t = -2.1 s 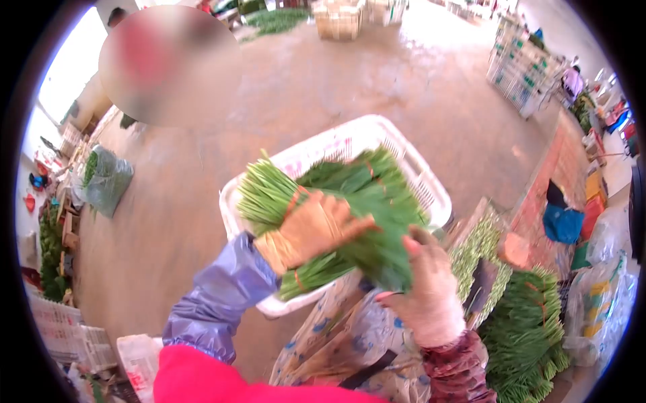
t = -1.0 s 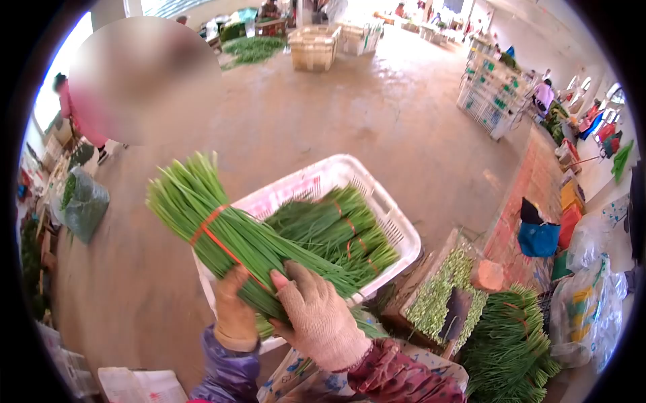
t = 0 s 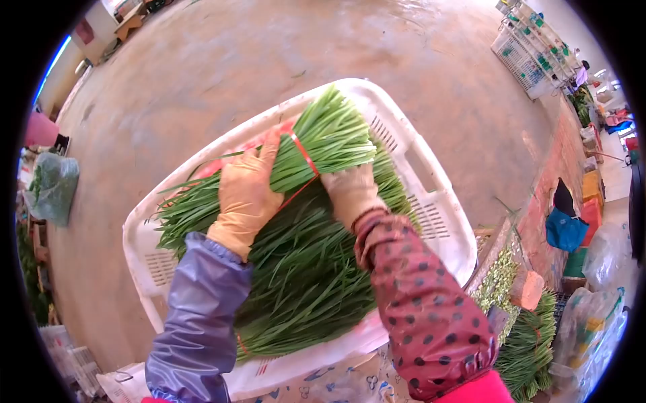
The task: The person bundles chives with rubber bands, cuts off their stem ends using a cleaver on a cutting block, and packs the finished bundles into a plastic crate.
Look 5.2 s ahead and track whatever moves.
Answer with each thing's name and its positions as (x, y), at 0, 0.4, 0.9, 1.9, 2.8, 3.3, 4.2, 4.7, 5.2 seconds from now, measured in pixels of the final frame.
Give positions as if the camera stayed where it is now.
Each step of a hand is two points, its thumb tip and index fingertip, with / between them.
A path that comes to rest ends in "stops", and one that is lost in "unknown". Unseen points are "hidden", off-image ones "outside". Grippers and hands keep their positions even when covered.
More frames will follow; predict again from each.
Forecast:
trimmed chive bundle with red band: (273, 171) (304, 155) (311, 155) (279, 172) (269, 165) stops
left hand: (275, 189)/(276, 126) (314, 174)/(305, 124) (353, 161)/(340, 114) (293, 211)/(271, 169) (387, 382)/(393, 362) (397, 390)/(406, 370) (402, 386)/(405, 369) outside/(457, 393) unknown
right hand: (337, 204)/(326, 168) (331, 191)/(322, 179) (327, 194)/(320, 178) outside outside (453, 394)/(463, 398) outside outside outside

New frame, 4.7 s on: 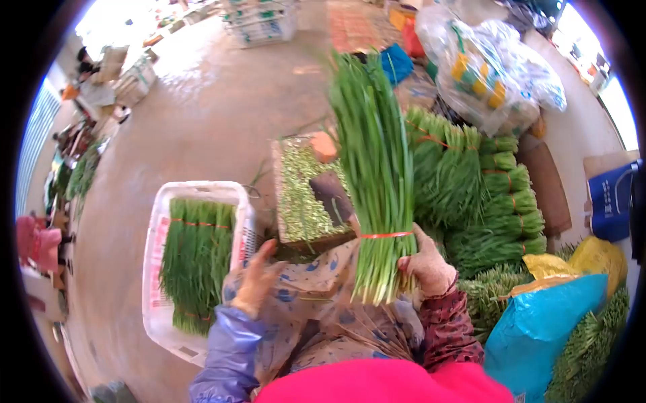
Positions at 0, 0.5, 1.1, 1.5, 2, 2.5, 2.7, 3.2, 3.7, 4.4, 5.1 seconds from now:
chive bundle with long-tailed red tie: (376, 176) (211, 232) (266, 292) (254, 294) (247, 301) (248, 304) (244, 304) (229, 293) (232, 297) (239, 294) (240, 290)
left hand: (281, 264)/(272, 241) (203, 271)/(211, 242) (248, 314)/(228, 291) (228, 303)/(226, 291) (228, 310)/(225, 298) (238, 310)/(232, 298) (238, 310)/(231, 298) (220, 300)/(214, 290) (214, 300)/(212, 291) (228, 294)/(224, 287) (230, 292)/(225, 285)
right hand: (394, 261)/(395, 219) (264, 323)/(251, 276) (299, 304)/(294, 292) (315, 310)/(309, 290) (330, 278)/(325, 275) (281, 303)/(281, 302) (280, 299)/(281, 302) (266, 387)/(270, 386) (284, 335)/(282, 326) (272, 311)/(274, 304) (288, 305)/(286, 294)

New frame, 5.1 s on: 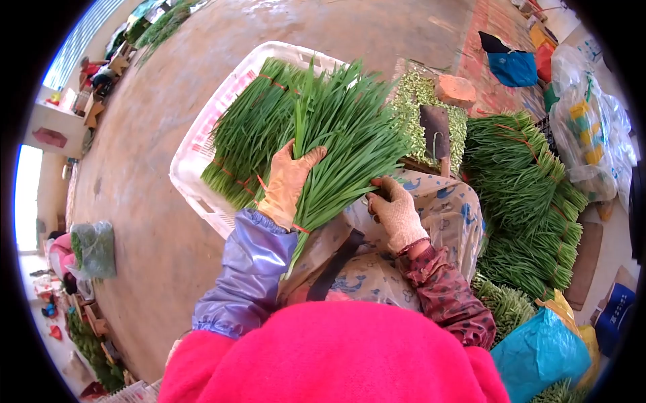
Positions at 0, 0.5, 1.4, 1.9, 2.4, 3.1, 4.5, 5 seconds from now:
left hand: (325, 147)/(318, 140) (335, 152)/(322, 142) (334, 157)/(319, 141) (314, 148)/(309, 140) (319, 153)/(313, 143) (327, 156)/(320, 146) (307, 150)/(301, 136) (314, 159)/(305, 142)
right hand: (373, 194)/(373, 185) (394, 172)/(393, 170) (407, 133)/(398, 139) (354, 231)/(350, 218) (372, 199)/(371, 200) (320, 217)/(316, 222) (416, 179)/(425, 162) (392, 155)/(391, 156)

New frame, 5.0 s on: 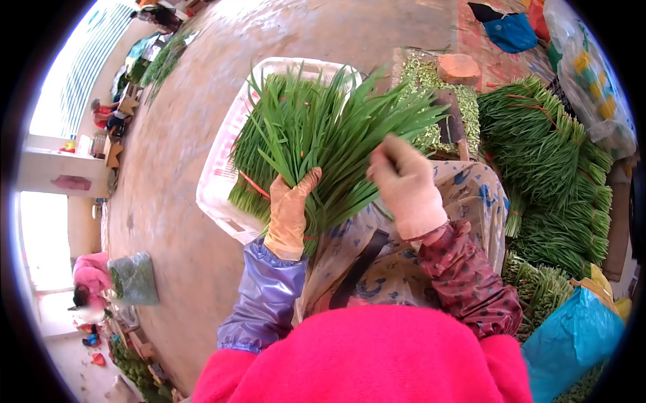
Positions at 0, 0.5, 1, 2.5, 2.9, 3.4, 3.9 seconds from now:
chive bundle with long-tailed red tie: (333, 161) (383, 198) (401, 209) (349, 184) (348, 184) (349, 173) (345, 179)
left hand: (318, 169)/(308, 154) (349, 257)/(359, 192) (373, 203)/(368, 158) (328, 166)/(319, 158) (326, 166)/(316, 160) (326, 165)/(324, 164) (320, 161)/(319, 160)
right hand: (390, 151)/(389, 152) (398, 170)/(383, 167) (427, 166)/(399, 168) (361, 244)/(358, 215) (367, 247)/(361, 219) (356, 226)/(347, 202) (361, 219)/(358, 192)

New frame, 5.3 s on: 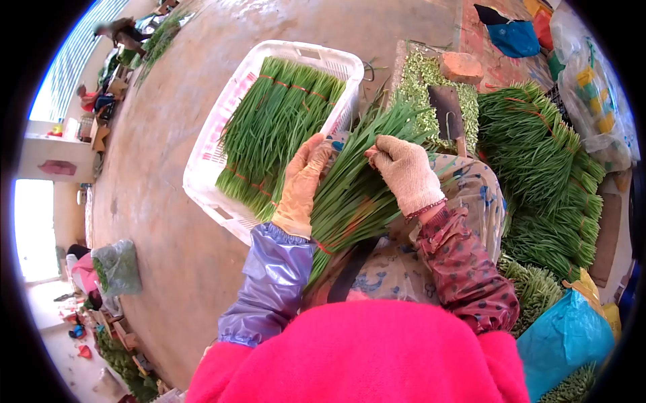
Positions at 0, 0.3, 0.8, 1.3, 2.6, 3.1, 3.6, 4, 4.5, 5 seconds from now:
chive bundle with long-tailed red tie: (353, 191) (365, 200) (374, 211) (385, 207) (351, 188) (356, 183) (356, 179) (351, 185) (358, 207) (342, 214)
left hand: (324, 147)/(325, 136) (358, 169)/(349, 153) (383, 199)/(382, 177) (387, 190)/(384, 177) (322, 159)/(321, 153) (320, 159)/(317, 146) (323, 161)/(318, 145) (321, 156)/(321, 144) (312, 147)/(308, 129) (273, 218)/(296, 213)
right hand: (369, 152)/(377, 152) (377, 141)/(380, 147) (465, 139)/(467, 134) (488, 158)/(478, 160) (411, 200)/(423, 163) (415, 194)/(420, 184) (415, 158)/(420, 148) (411, 139)/(406, 131) (397, 174)/(405, 162) (372, 231)/(333, 195)

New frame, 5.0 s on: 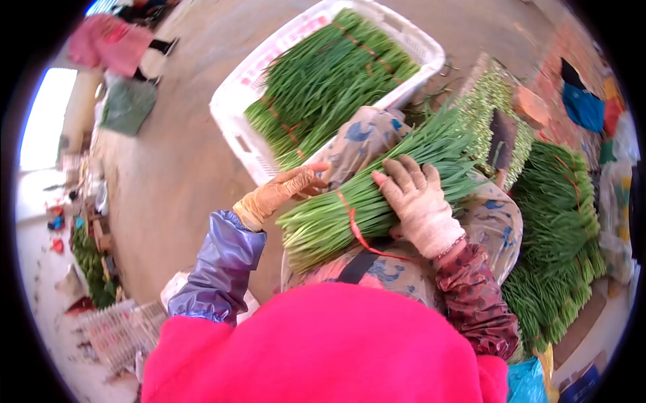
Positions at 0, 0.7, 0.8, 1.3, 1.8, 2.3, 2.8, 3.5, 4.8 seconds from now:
chive bundle with long-tailed red tie: (378, 196) (429, 139) (439, 133) (437, 33) (455, 73) (451, 106) (450, 105) (439, 104) (423, 107)
cleaver with wooden handle: (502, 140) (502, 140) (502, 140) (502, 140) (502, 140) (505, 140) (507, 139) (528, 136) (503, 143)
left hand: (308, 173)/(330, 175) (313, 156)/(332, 81) (397, 210)/(377, 81) (440, 22)/outside (482, 109)/(508, 72) (467, 135)/(482, 97) (489, 148)/(493, 97) (486, 140)/(483, 110) (483, 133)/(484, 123)
right hand: (399, 225)/(380, 175) (424, 192)/(470, 167) (429, 187)/(478, 165) (491, 188)/(509, 166) (522, 183)/(527, 182) (506, 172)/(510, 171) (510, 167)/(516, 165) (534, 166)/(535, 169) (508, 166)/(510, 170)

